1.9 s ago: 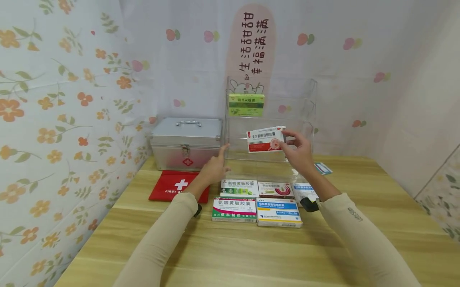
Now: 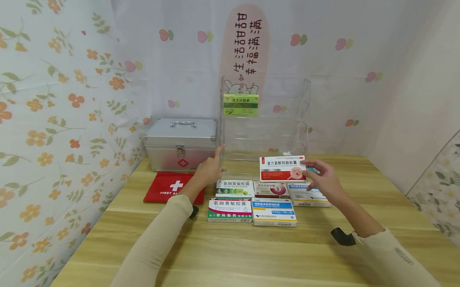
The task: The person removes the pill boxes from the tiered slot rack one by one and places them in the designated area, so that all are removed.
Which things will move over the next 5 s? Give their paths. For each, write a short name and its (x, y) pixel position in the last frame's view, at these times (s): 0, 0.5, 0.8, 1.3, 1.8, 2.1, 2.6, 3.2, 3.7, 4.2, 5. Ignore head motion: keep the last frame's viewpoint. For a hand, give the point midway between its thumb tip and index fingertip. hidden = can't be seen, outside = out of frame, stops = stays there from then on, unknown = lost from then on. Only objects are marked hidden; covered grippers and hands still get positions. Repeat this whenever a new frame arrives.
red and white pill box: (282, 168) (294, 180) (297, 184) (312, 196) (323, 207) (326, 212) (322, 217) (319, 215) (318, 215) (312, 215) (312, 215)
right hand: (305, 167) (316, 177) (320, 183) (336, 195) (347, 205) (349, 210) (345, 215) (342, 215) (340, 212) (339, 201) (312, 180)

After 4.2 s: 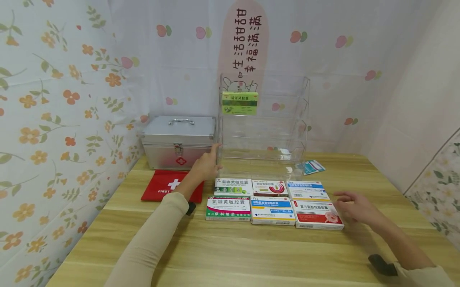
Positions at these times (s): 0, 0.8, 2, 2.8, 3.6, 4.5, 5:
right hand: (337, 200) (311, 179) (275, 134) (256, 119) (254, 108) (251, 106) (253, 102)

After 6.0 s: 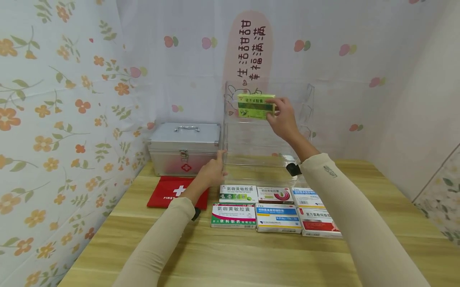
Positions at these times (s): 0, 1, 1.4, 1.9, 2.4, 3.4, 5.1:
lime green pill box: (257, 106) (264, 123) (267, 131) (273, 140) (277, 153) (309, 177) (357, 198)
right hand: (269, 106) (279, 124) (282, 132) (289, 143) (295, 154) (330, 178) (374, 189)

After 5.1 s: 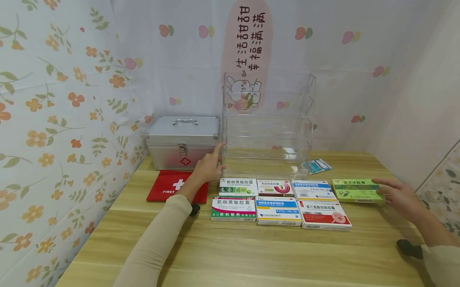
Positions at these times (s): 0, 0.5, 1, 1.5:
right hand: (376, 182) (371, 186) (371, 181) (360, 171)

